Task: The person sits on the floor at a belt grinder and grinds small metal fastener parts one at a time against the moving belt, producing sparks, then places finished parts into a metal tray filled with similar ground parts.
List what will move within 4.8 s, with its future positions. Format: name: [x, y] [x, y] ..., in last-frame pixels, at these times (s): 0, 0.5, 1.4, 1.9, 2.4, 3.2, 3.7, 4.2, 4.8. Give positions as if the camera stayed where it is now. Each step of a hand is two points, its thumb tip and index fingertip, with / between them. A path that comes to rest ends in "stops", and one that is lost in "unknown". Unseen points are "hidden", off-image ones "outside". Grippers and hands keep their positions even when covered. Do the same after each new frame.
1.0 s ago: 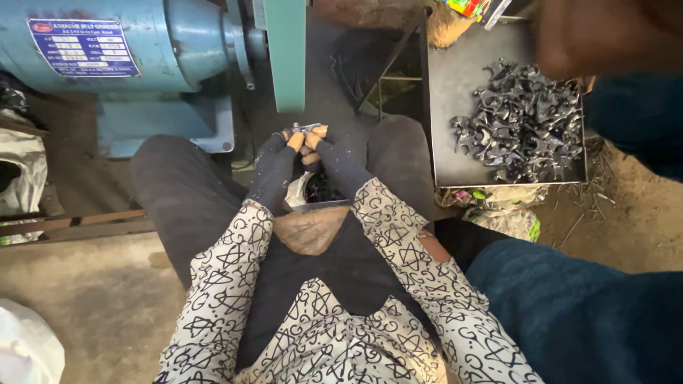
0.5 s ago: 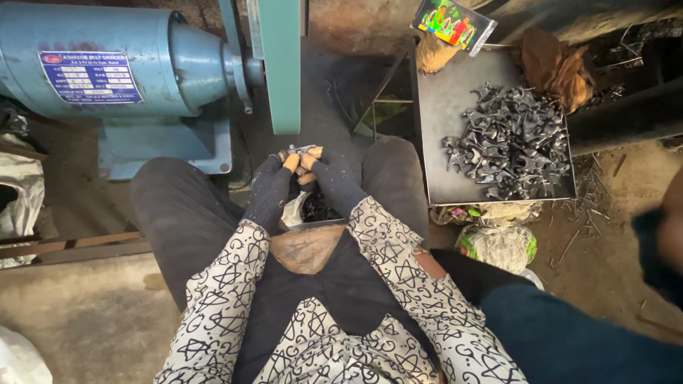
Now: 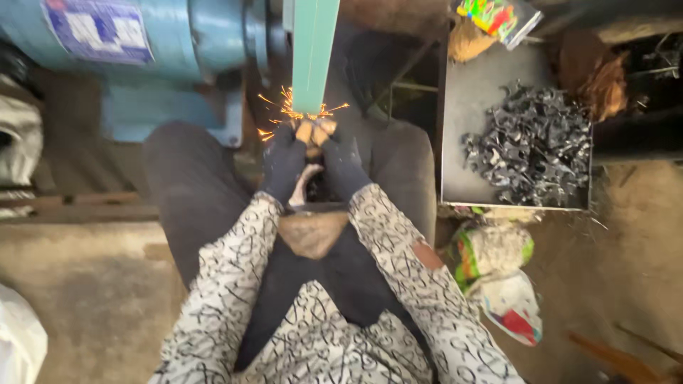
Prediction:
small forked metal part: [311, 118] [321, 116] [299, 120] [314, 126] [307, 118] [306, 136] [303, 134] [311, 121] [310, 119]
left hand: [308, 126]/[311, 125] [319, 126]/[314, 129] [289, 122]/[299, 127] [319, 128]/[320, 135] [311, 123]/[311, 124] [306, 143]/[306, 141] [305, 136]/[312, 139] [299, 124]/[318, 122] [307, 130]/[306, 130]
right hand: [313, 127]/[309, 125] [326, 108]/[326, 98] [303, 130]/[308, 121] [321, 135]/[313, 138] [314, 130]/[308, 124] [305, 154]/[300, 130] [303, 162]/[305, 130] [312, 130]/[305, 126] [316, 136]/[314, 128]

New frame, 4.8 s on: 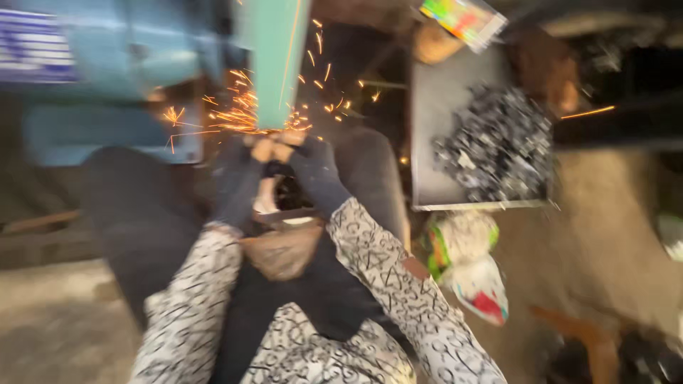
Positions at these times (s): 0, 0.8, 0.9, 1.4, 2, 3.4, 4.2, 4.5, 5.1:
small forked metal part: hidden [270, 167] [261, 174] [288, 131] [264, 129] [274, 131] [266, 149] [278, 141] [279, 159]
left hand: [272, 146]/[270, 144] [275, 161]/[269, 151] [259, 160]/[268, 160] [290, 138]/[291, 138] [252, 138]/[258, 131] [276, 137]/[276, 143] [264, 155]/[262, 151] [261, 147]/[275, 142] [269, 153]/[288, 160]
right hand: [281, 152]/[279, 143] [284, 184]/[287, 163] [280, 182]/[277, 169] [297, 133]/[295, 124] [269, 143]/[267, 136] [278, 142]/[270, 134] [271, 160]/[268, 144] [272, 158]/[260, 138] [269, 181]/[265, 146]

